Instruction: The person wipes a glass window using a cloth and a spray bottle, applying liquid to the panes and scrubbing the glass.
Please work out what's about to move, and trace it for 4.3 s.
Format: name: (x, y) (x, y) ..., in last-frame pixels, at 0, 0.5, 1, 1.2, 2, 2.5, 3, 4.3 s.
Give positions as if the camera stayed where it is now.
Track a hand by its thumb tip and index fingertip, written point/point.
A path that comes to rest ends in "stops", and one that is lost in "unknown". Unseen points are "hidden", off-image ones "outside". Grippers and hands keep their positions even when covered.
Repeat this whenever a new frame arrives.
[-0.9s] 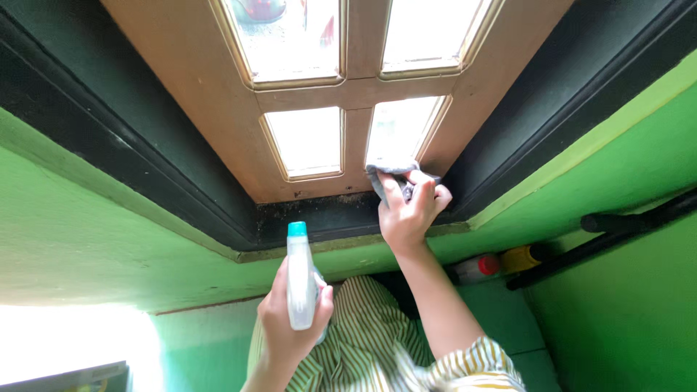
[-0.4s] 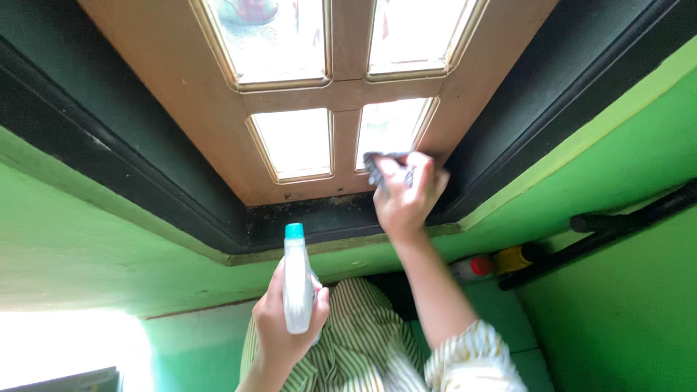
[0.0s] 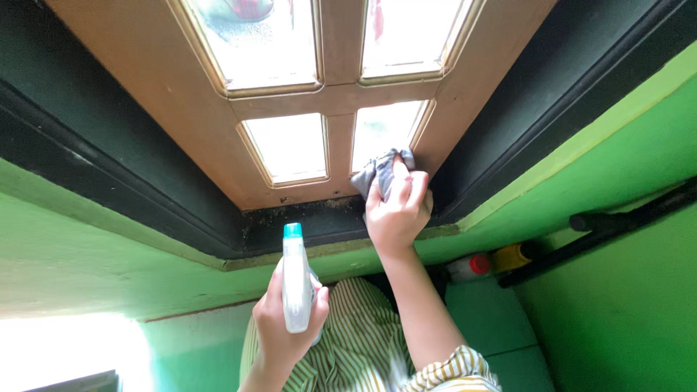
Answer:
clear spray bottle with teal nozzle: (297, 287) (295, 291) (300, 291) (299, 296) (294, 297) (294, 244) (286, 236) (265, 305)
gray cloth: (383, 173) (384, 175) (369, 171) (376, 143) (380, 179) (385, 183) (382, 184) (303, 196)
left hand: (323, 291)/(295, 255) (320, 290)/(291, 254) (325, 291)/(293, 254) (323, 293)/(290, 258) (319, 294)/(287, 258) (319, 245)/(293, 211) (315, 225)/(290, 208) (289, 314)/(264, 272)
right hand: (381, 171)/(399, 154) (380, 166)/(402, 152) (362, 177)/(366, 149) (372, 159)/(377, 136) (377, 171)/(377, 160) (380, 179)/(383, 170) (377, 180)/(381, 172) (287, 186)/(276, 180)

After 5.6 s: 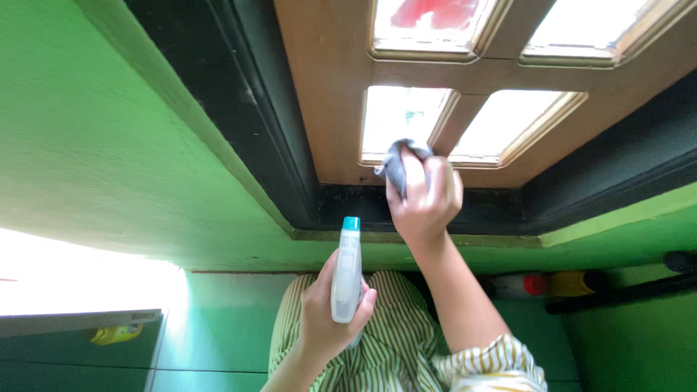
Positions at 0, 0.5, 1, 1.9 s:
gray cloth: (404, 163) (406, 173) (386, 162) (391, 172)
right hand: (398, 158)/(412, 139) (402, 179)/(421, 157) (378, 170)/(370, 146) (374, 174)/(370, 153)

